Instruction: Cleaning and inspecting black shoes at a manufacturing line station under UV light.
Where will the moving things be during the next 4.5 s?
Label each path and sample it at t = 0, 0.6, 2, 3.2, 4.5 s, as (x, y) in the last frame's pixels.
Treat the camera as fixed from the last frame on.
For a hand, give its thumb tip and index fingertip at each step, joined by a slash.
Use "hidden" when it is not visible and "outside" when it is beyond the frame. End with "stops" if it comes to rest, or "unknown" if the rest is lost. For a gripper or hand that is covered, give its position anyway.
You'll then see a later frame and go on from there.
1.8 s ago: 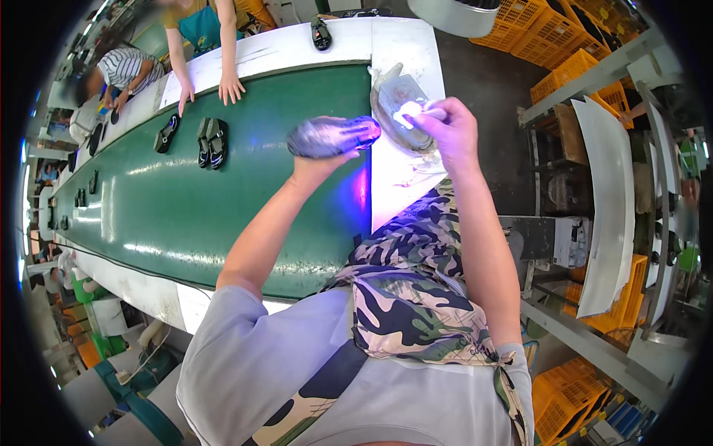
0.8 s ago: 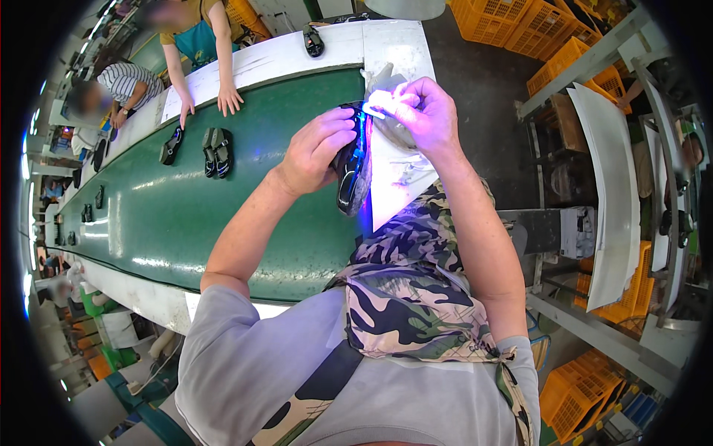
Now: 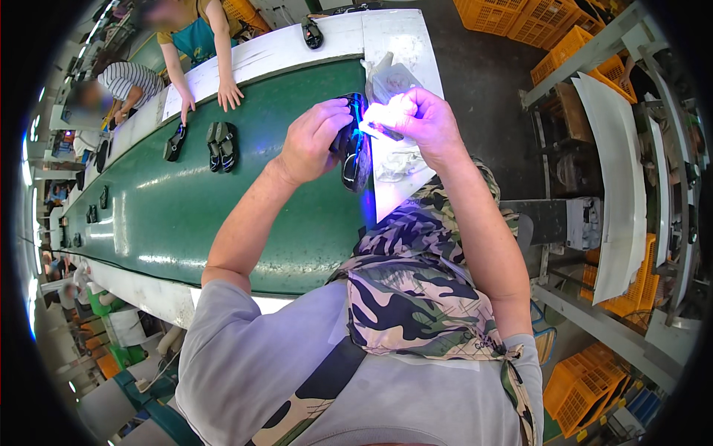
glossy black wedge shoe: (353, 145) (353, 151) (351, 179) (345, 171) (358, 177)
small brush with white cloth: (384, 119) (386, 123) (386, 122) (369, 156) (391, 163)
left hand: (342, 138)/(350, 117) (342, 153)/(348, 130) (346, 191)/(360, 176) (338, 154)/(355, 161) (343, 168)/(370, 169)
right hand: (383, 117)/(404, 115) (389, 122)/(406, 120) (387, 121)/(408, 120) (374, 157)/(387, 150) (401, 169)/(416, 161)

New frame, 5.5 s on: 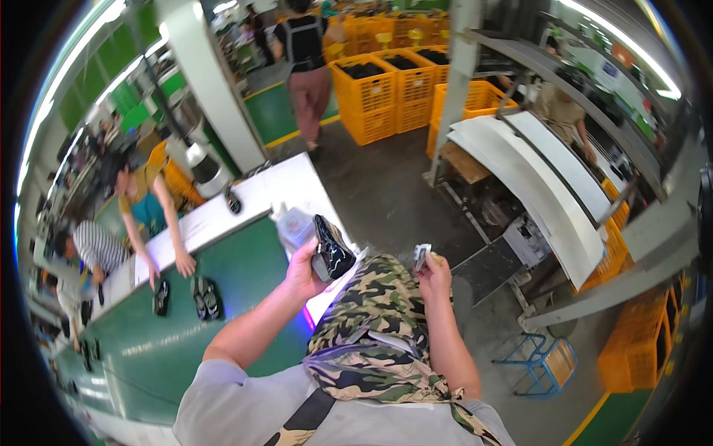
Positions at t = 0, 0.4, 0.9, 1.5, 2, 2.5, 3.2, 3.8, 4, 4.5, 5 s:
glossy black wedge shoe: (331, 249) (457, 151) (615, 88) hidden hidden hidden hidden hidden hidden hidden hidden
glossy black wedge shoe: (213, 298) (213, 298) (213, 298) (213, 298) (213, 298) (213, 298) (218, 288) (243, 300) (252, 316) (256, 318) (251, 308)
small brush with white cloth: (421, 256) (424, 272) (428, 268) (431, 267) (437, 265) (442, 264) (437, 262) (344, 243) (331, 243) (326, 245) (346, 244)
left hand: (314, 241)/(332, 236) (455, 148)/(457, 131) (635, 91)/(623, 60) (624, 146)/(626, 125) (336, 299)/(330, 295) (312, 357)/(306, 353) (234, 293)/(216, 291) (258, 319)/(263, 310) (275, 346)/(280, 332) (281, 339)/(257, 328) (266, 325)/(270, 325)
right hand: (425, 254)/(429, 254) (429, 270)/(433, 272) (433, 268)/(436, 269) (436, 268)/(438, 266) (443, 267)/(444, 265) (449, 265)/(445, 262) (443, 260)/(442, 259) (347, 244)/(350, 241) (335, 243)/(336, 241) (331, 244)/(330, 244) (347, 242)/(352, 241)

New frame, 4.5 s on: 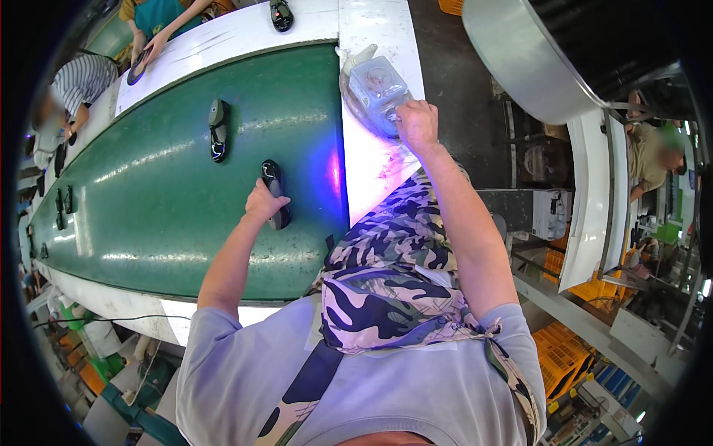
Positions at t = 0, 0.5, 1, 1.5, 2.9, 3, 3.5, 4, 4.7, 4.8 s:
glossy black wedge shoe: (274, 193) (275, 185) (304, 170) (352, 237) (356, 192) (358, 192) (355, 201) (354, 218) (352, 205) (349, 202)
small brush with white cloth: (396, 116) (415, 123) (424, 125) (373, 101) (378, 140) (378, 139) (386, 129) (384, 118) (366, 147) (362, 151)
left hand: (285, 202)/(258, 180) (274, 185)/(277, 182) (314, 161)/(300, 127) (314, 162)/(318, 146) (312, 156)/(329, 126) (314, 160)/(331, 130) (317, 195)/(326, 162) (321, 214)/(325, 181) (322, 175)/(336, 160) (320, 169)/(333, 157)
right hand: (401, 117)/(401, 117) (419, 123)/(423, 122) (425, 121)/(432, 123) (381, 102)/(393, 96) (388, 139)/(400, 135) (388, 138)/(399, 134) (393, 130)/(402, 126) (395, 121)/(403, 116) (367, 146)/(389, 147) (364, 151)/(387, 151)

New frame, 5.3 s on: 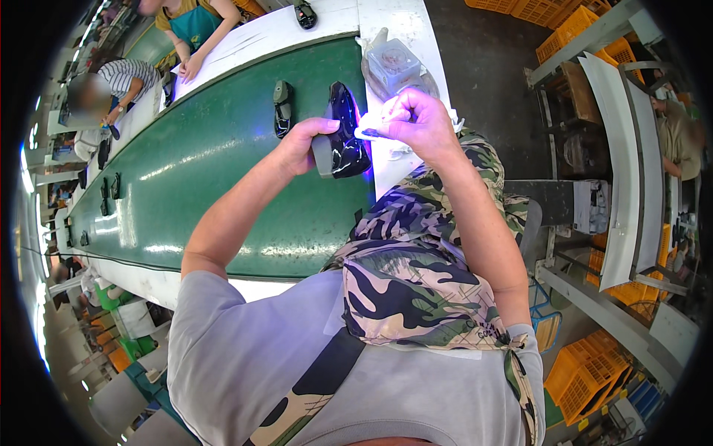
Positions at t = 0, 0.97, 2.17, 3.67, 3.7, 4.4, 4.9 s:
glossy black wedge shoe: (343, 136) (338, 141) (622, 125) (659, 162) stops
glossy black wedge shoe: (283, 108) (283, 108) (283, 108) (283, 108) (283, 108) (283, 108) (312, 103)
small brush with white cloth: (375, 126) (379, 126) (515, 173) (523, 172) (521, 171) (528, 179) (540, 195)
left hand: (336, 124)/(351, 125) (323, 128)/(352, 129) (631, 136)/(630, 114) (605, 169)/(621, 156) (586, 163)/(603, 149) (296, 141)/(274, 134) (322, 99)/(307, 92)
right hand: (379, 127)/(394, 121) (389, 132)/(403, 126) (517, 175)/(520, 179) (525, 174)/(525, 177) (523, 173)/(523, 177) (536, 184)/(535, 182) (549, 198)/(548, 198)

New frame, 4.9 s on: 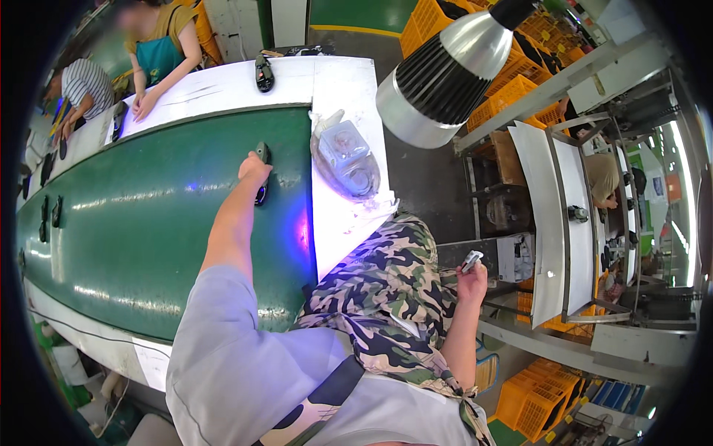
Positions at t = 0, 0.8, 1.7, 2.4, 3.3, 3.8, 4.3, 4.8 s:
glossy black wedge shoe: (262, 173) (262, 204) (365, 223) (366, 238) (372, 225) (373, 222) (361, 226) (355, 240)
small brush with white cloth: (471, 261) (441, 216) (401, 152) (375, 157) (383, 192) (391, 196) (392, 184) (383, 181)
left hand: (270, 168)/(256, 158) (272, 210)/(255, 203) (330, 194)/(342, 174) (326, 205)/(345, 185) (326, 196)/(351, 176) (330, 196)/(347, 179) (321, 242)/(334, 212) (329, 247)/(337, 225)
right hand: (480, 263)/(479, 262) (450, 216)/(449, 216) (399, 152)/(411, 148) (376, 158)/(391, 157) (385, 194)/(396, 187) (393, 195)/(405, 190) (397, 186)/(408, 182) (384, 185)/(397, 183)

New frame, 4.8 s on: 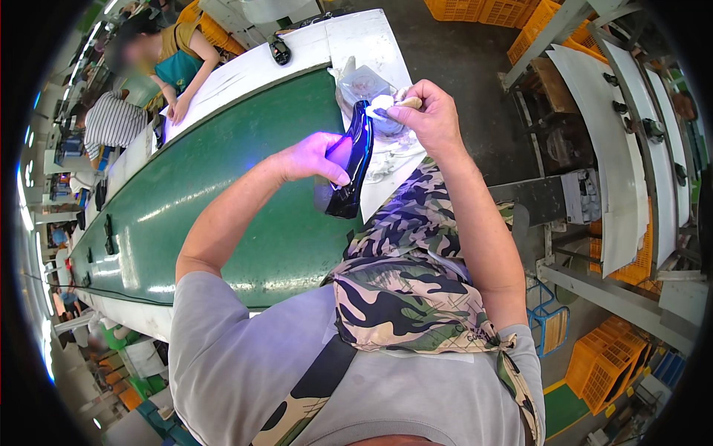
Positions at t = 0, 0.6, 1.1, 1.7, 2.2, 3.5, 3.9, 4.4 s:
glossy black wedge shoe: (349, 163) (346, 153) (342, 149) (341, 150) (338, 159) (337, 146) (462, 107) (685, 131)
small brush with white cloth: (388, 107) (377, 126) (370, 140) (374, 140) (370, 139) (417, 113) (512, 159) (506, 177)
left hand: (347, 184)/(356, 162) (342, 150)/(356, 144) (335, 138)/(350, 139) (331, 131)/(349, 133) (323, 145)/(344, 148) (316, 139)/(370, 136) (455, 80)/(473, 86) unknown
right hand: (390, 110)/(404, 106) (379, 128)/(392, 123) (375, 143)/(388, 136) (382, 143)/(397, 134) (379, 145)/(394, 136) (422, 123)/(436, 120) (512, 162)/(513, 164) (509, 177)/(510, 181)

